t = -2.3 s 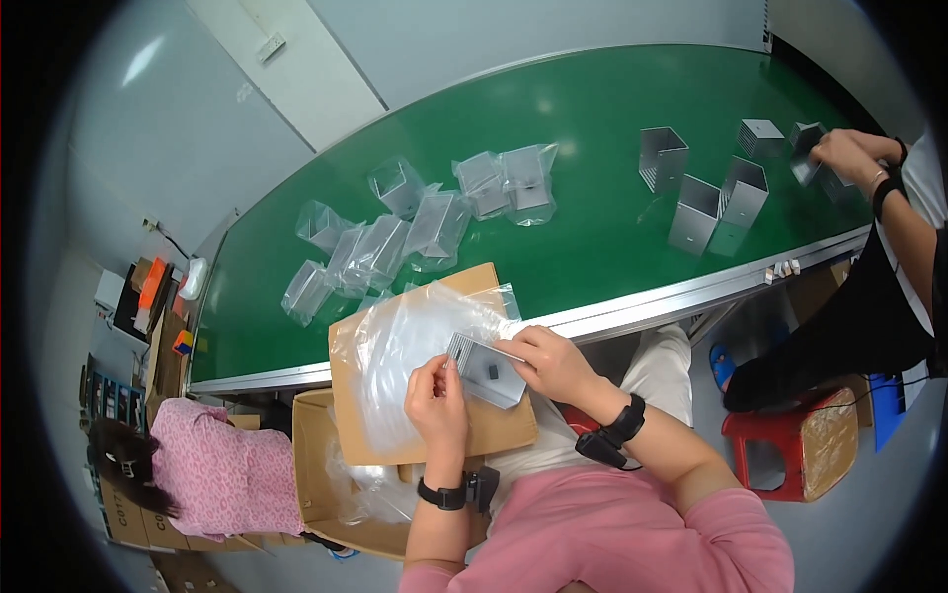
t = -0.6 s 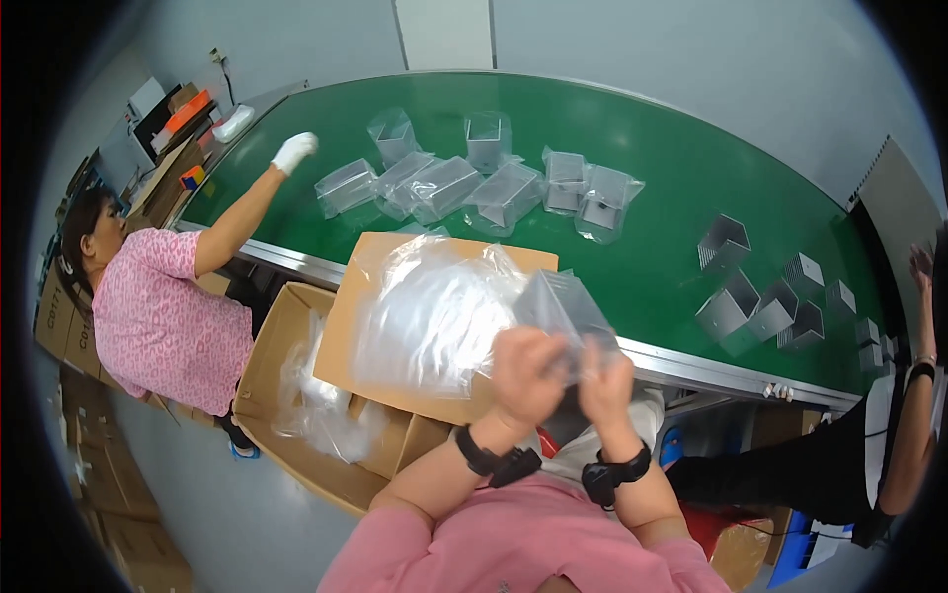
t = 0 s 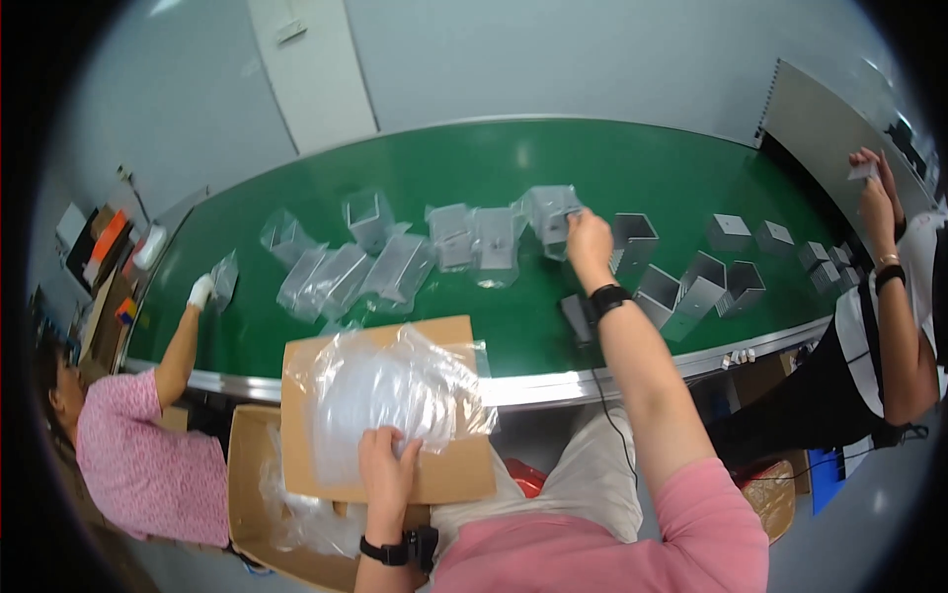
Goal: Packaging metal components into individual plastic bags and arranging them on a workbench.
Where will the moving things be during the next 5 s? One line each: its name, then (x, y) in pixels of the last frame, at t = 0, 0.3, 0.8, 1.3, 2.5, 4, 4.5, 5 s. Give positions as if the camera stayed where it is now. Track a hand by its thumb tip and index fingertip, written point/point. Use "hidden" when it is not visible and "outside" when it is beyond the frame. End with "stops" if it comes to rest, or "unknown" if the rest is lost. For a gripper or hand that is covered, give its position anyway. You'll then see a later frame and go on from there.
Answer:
ribbed metal housing 1: (552, 218) (543, 247) stops
ribbed metal housing 2: (656, 296) (656, 296) (630, 286) (463, 397) (469, 405) (470, 411) (442, 410) (435, 397)
clear plastic bag 1: (550, 215) (544, 245) stops
clear plastic bag 2: hidden hidden (391, 394) (382, 406) (399, 401) (456, 391) (446, 394) (436, 381)
left hand: (415, 446)/(397, 439) (393, 439)/(390, 433) (416, 427)/(413, 426) (430, 433)/(421, 432) (430, 431)/(423, 425) (474, 446)/(423, 413) (422, 422)/(396, 392) (410, 402)/(404, 411)
right hand: (569, 215)/(579, 219) (556, 256)/(576, 248) (647, 273)/(657, 263) (485, 374)/(481, 368) (497, 383)/(494, 375) (486, 404)/(480, 381) (473, 466)/(479, 411) (481, 494)/(474, 442)

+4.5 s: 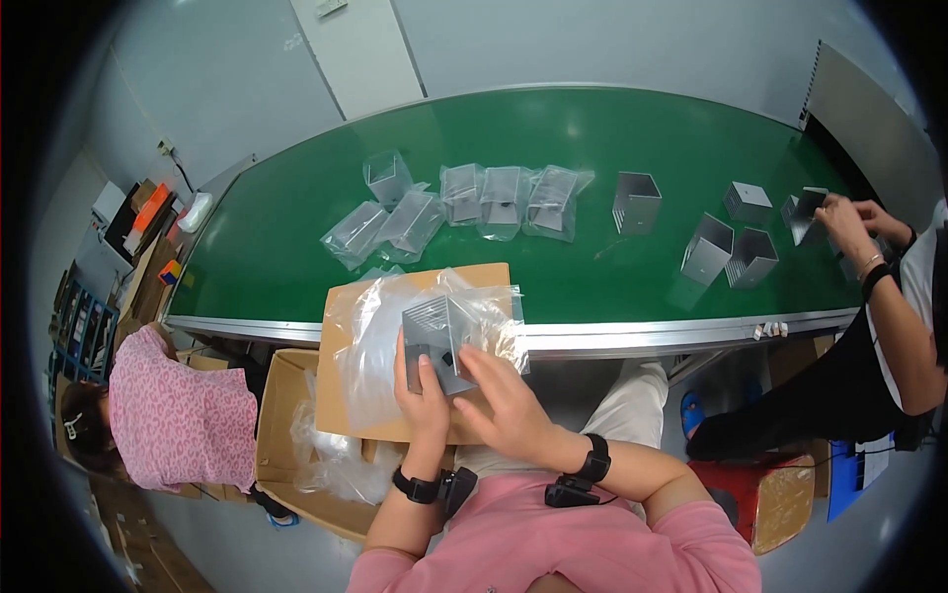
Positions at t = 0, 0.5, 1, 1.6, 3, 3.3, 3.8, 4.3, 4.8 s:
ribbed metal housing 2: (437, 345) (431, 332) (462, 289) (440, 210) stops
ribbed metal housing 3: (637, 203) (637, 203) (637, 203) (637, 203) (487, 356) (489, 365) (491, 358) (493, 362) (492, 366)
clear plastic bag 2: (440, 329) (432, 317) (461, 283) (442, 210) (443, 220) stops
clear plastic bag 3: hidden hidden hidden hidden (429, 350) (428, 342) (429, 338) (429, 337) (442, 327)
left hand: (424, 360)/(404, 331) (411, 338)/(407, 347) (487, 349)/(471, 374) (458, 379)/(432, 370) (448, 374)/(451, 366) (443, 369)/(444, 363) (442, 355)/(440, 349) (437, 353)/(436, 349) (472, 364)/(472, 355)
right hand: (462, 403)/(471, 349) (467, 432)/(461, 377) (507, 297)/(519, 275) (471, 195)/(494, 199) (501, 338)/(493, 327) (502, 345)/(490, 336) (507, 342)/(497, 330) (506, 344)/(497, 332) (499, 352)/(484, 337)

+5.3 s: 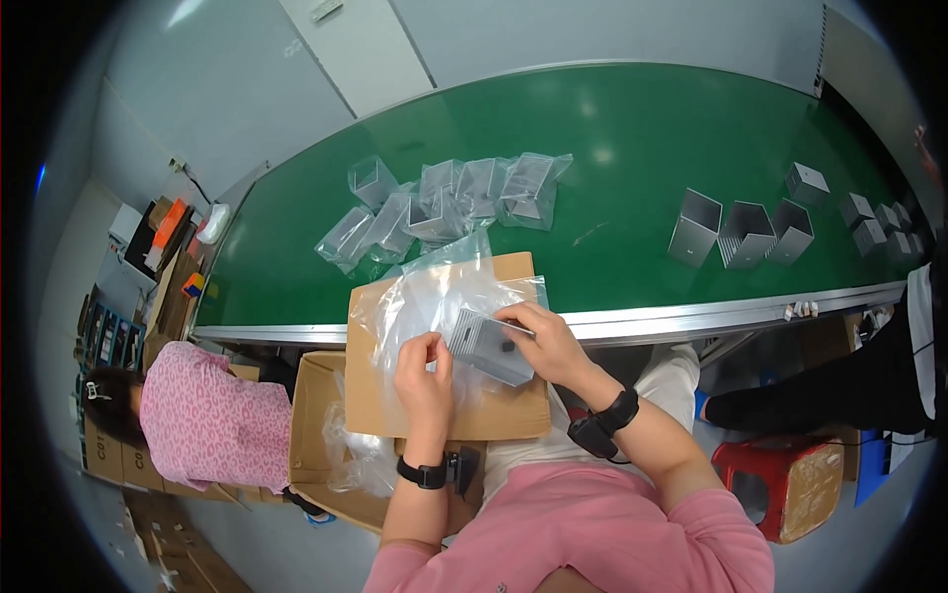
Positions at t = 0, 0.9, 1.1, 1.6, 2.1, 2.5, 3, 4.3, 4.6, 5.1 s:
ribbed metal housing 3: (492, 347) (515, 331) (509, 329) (515, 312) (550, 265) (590, 179) (576, 182) stops
ribbed metal housing 4: (695, 228) (695, 228) (695, 228) (695, 228) (695, 228) (695, 228) (680, 236) (537, 316) (520, 327) (516, 345)
clear plastic bag 3: (452, 304) (455, 316) (460, 296) (518, 297) (543, 258) (592, 176) (578, 180) stops
left hand: (442, 344)/(436, 337) (469, 338)/(469, 334) (475, 341)/(475, 338) (499, 333)/(480, 307) (546, 327)/(518, 283) (438, 572)/(383, 577) (428, 592)/outside (479, 352)/(473, 349) (489, 352)/(487, 350) (473, 348)/(474, 343)
right hand: (507, 333)/(499, 318) (535, 319)/(529, 302) (534, 323)/(532, 303) (531, 348)/(527, 323) (579, 270)/(583, 258) (594, 194)/(610, 184) (677, 194)/(692, 181) (571, 303)/(567, 293) (553, 311)/(551, 301) (547, 331)/(538, 320)

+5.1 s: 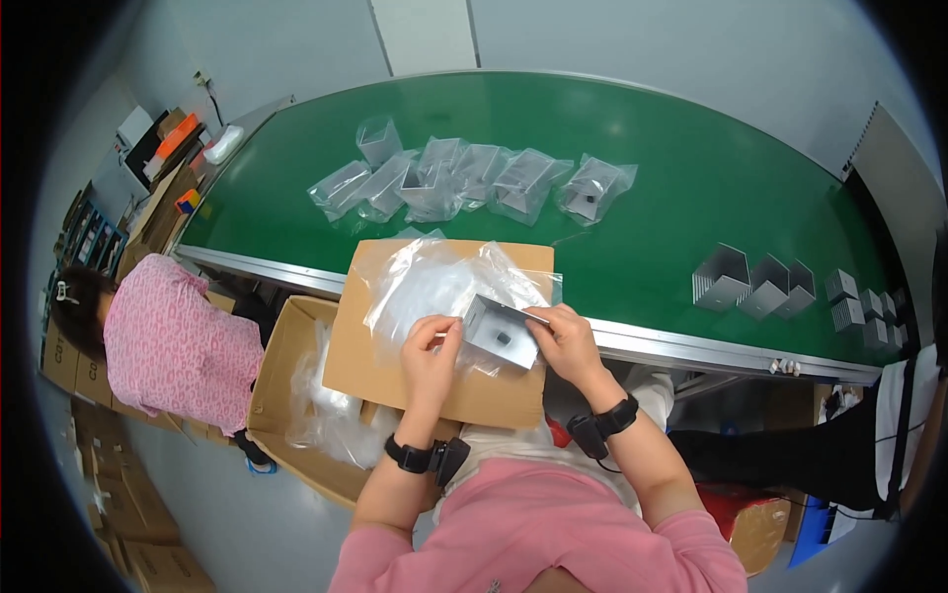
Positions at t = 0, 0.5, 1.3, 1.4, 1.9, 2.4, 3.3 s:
ribbed metal housing 4: (502, 332) (505, 333) (500, 309) (493, 307) (615, 252) (635, 206) (634, 204)
ribbed metal housing 5: (720, 277) (720, 277) (720, 277) (720, 277) (720, 277) (720, 277) (618, 300)
clear plastic bag 4: (441, 304) (446, 297) (505, 290) (501, 293) (610, 248) (638, 205) (636, 203)
left hand: (456, 326)/(457, 321) (480, 324)/(477, 318) (471, 320)/(461, 299) (466, 313)/(457, 304) (593, 355)/(577, 363) (497, 324)/(483, 317) (512, 327)/(510, 323)
right hand: (532, 326)/(527, 312) (531, 330)/(522, 313) (519, 366)/(525, 329) (516, 387)/(522, 347) (635, 271)/(644, 263) (625, 240)/(648, 229) (636, 297)/(646, 310)

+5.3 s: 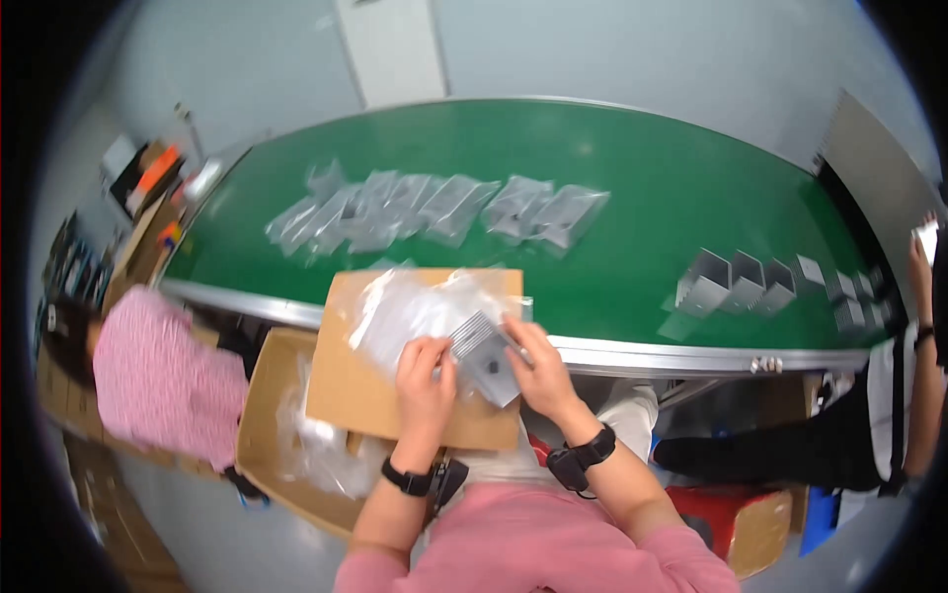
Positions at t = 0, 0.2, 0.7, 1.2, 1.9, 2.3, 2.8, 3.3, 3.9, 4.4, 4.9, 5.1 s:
ribbed metal housing 5: (486, 359) (494, 344) (471, 341) (547, 351) (613, 211) (584, 216) stops
ribbed metal housing 6: (704, 283) (704, 283) (704, 283) (704, 283) (704, 283) (691, 276) (671, 261) (510, 338) (508, 356) (510, 356) (507, 353) (519, 340)
clear plastic bag 5: (444, 323) (445, 326) (486, 301) (538, 342) (615, 206) (586, 214) stops
clear plastic bag 6: hidden hidden hidden hidden (448, 331) (444, 330) (440, 333) (436, 334) (441, 333) (451, 333) (457, 318) (492, 305)
left hand: (444, 355)/(445, 346) (475, 370)/(474, 355) (465, 355)/(444, 330) (530, 384)/(523, 356) (466, 374)/(455, 358) (444, 364)/(440, 361) (442, 358)/(445, 356) (475, 358)/(469, 355) (467, 348)/(469, 340) (471, 354)/(467, 346) (500, 360)/(498, 352) (507, 366)/(468, 330)
right hand: (506, 353)/(500, 320) (522, 343)/(517, 313) (504, 415)/(503, 366) (555, 381)/(575, 329) (612, 231)/(628, 231) (683, 235)/(680, 232) (676, 252)/(677, 252) (542, 326)/(542, 316) (536, 338)/(532, 328) (535, 347)/(534, 336) (525, 351)/(517, 325) (535, 333)/(534, 313)

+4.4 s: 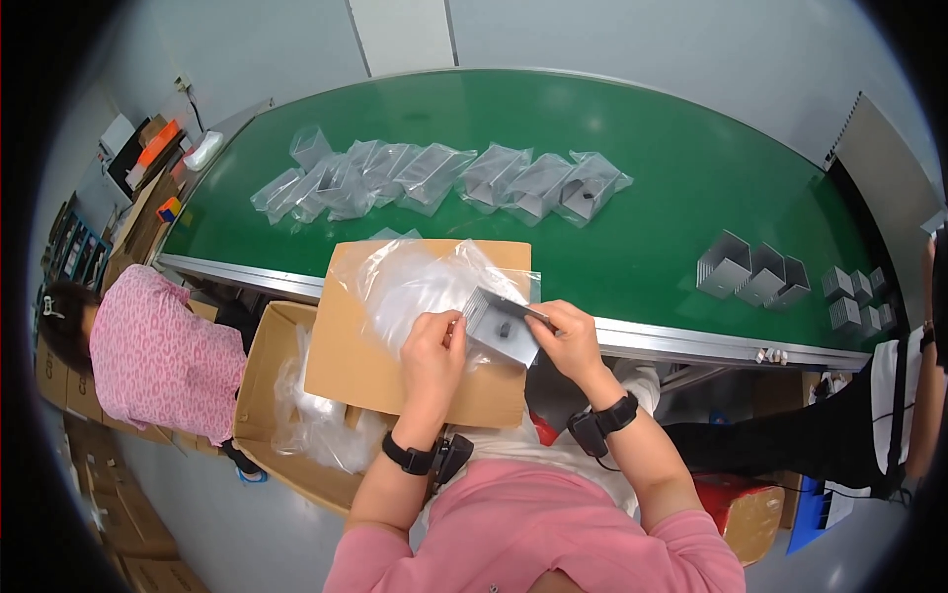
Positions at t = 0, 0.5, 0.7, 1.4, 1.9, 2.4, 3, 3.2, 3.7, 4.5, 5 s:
ribbed metal housing 6: (502, 328) (501, 323) (514, 310) (482, 304) (639, 262) (625, 204) stops
ribbed metal housing 7: (723, 264) (723, 264) (723, 264) (723, 264) (723, 264) (723, 264) (723, 264) (728, 264) (712, 278) (582, 311) (563, 325)
clear plastic bag 6: (441, 299) (449, 284) (487, 273) (487, 292) (637, 254) (627, 202) stops
clear plastic bag 7: hidden hidden hidden hidden hidden (448, 298) (455, 290) (440, 290) (488, 268) (463, 301) (463, 302)
left hand: (462, 323)/(458, 314) (492, 331)/(490, 322) (499, 338)/(460, 297) (453, 304)/(443, 301) (556, 357)/(536, 362) (506, 351)/(492, 334) (511, 327)/(507, 325) (469, 291)/(468, 292) (318, 202)/(311, 199) (503, 322)/(499, 313) (512, 317)/(505, 314)
right hand: (530, 319)/(530, 308) (519, 324)/(512, 295) (530, 305)/(531, 284) (503, 393)/(508, 344) (654, 278)/(658, 278) (621, 230)/(640, 226) (682, 272)/(683, 263) (704, 240)/(704, 238) (691, 234)/(691, 235) (605, 313)/(605, 301) (590, 320)/(590, 309)

